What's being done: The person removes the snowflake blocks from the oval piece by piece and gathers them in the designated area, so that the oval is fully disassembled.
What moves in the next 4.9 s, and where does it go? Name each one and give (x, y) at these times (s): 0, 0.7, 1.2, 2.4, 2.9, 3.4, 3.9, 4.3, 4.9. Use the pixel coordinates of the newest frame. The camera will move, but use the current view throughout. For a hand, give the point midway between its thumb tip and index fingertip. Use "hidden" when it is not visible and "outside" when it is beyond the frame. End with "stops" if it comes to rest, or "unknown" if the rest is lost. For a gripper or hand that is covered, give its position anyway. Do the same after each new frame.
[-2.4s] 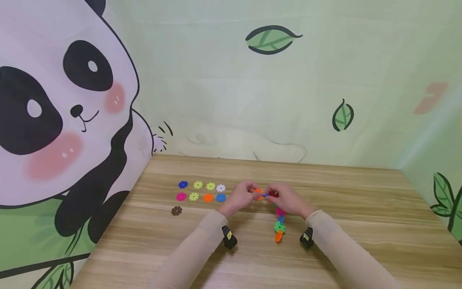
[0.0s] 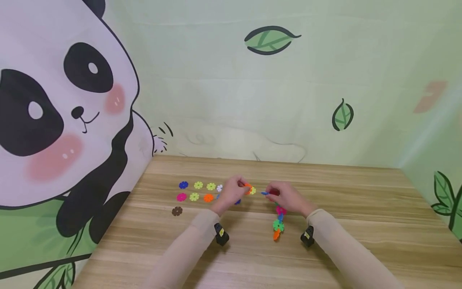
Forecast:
orange snowflake block: (248, 189) (250, 195) (250, 201) stops
left hand: (245, 184) (246, 189) (245, 196) (257, 191) (255, 190) (253, 190) (257, 191) stops

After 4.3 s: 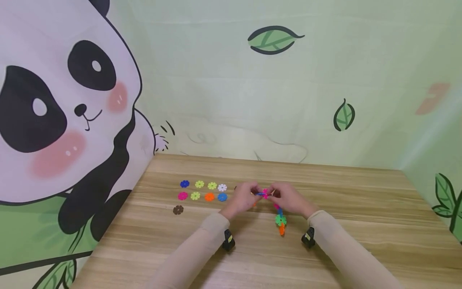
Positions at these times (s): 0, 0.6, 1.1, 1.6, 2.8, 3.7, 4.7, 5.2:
blue snowflake block: (260, 193) (260, 193) (259, 191) (256, 190) (213, 192) (196, 205) (194, 211) (194, 211)
left hand: (258, 191) (257, 191) (255, 189) (254, 188) (213, 188) (197, 202) (216, 194) (249, 185)

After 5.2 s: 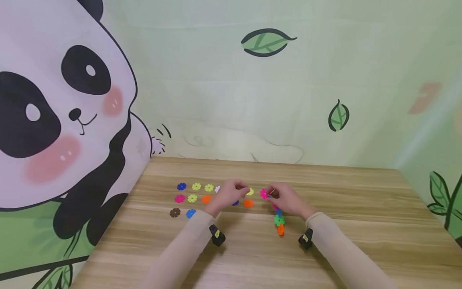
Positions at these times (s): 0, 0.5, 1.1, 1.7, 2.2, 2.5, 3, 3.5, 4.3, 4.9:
pink snowflake block: (264, 193) (262, 194) (261, 195) (258, 196) (256, 198) (256, 199) (255, 198) (244, 196) (213, 201) (207, 209)
pink snowflake block: (275, 207) (274, 207) (274, 207) (272, 201) (271, 196) (272, 196) (273, 196) stops
multicolored chain of snowflake blocks: (279, 221) (279, 220) (278, 219) (280, 214) (281, 213) (281, 213) (283, 212) stops
left hand: (245, 186) (253, 187) (254, 189) (252, 190) (254, 194) (254, 194) (253, 193) (243, 190) (214, 198) (207, 205)

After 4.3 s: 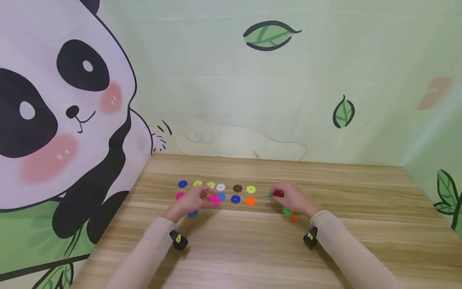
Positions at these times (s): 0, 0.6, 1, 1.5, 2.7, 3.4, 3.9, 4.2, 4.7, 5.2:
pink snowflake block: (214, 200) (208, 208) (208, 209) (209, 212) hidden (208, 211) stops
left hand: (215, 196) (208, 203) (207, 205) (207, 205) (242, 196) (254, 191) (256, 193) stops

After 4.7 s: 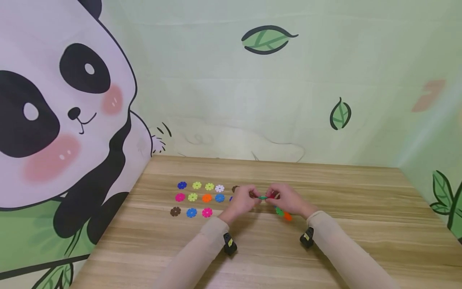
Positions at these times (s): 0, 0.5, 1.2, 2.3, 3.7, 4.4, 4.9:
green snowflake block: (262, 197) (261, 197) (259, 197) (248, 194) (222, 207) (221, 213) (220, 213)
left hand: (256, 195) (255, 195) (258, 196) (248, 192) (221, 203) (220, 208) (219, 208)

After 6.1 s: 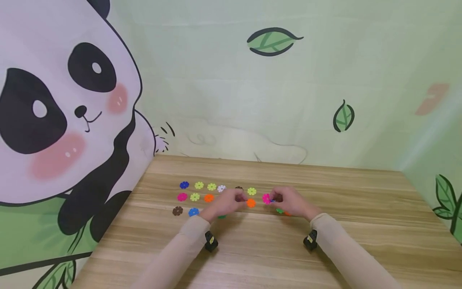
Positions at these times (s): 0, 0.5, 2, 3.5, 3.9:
pink snowflake block: (267, 198) (264, 198) (259, 200) (248, 198) (242, 198)
multicolored chain of snowflake blocks: (280, 211) (277, 209) (272, 199) (274, 199) (276, 200)
left hand: (244, 198) (251, 194) (255, 194) (248, 194) (243, 193)

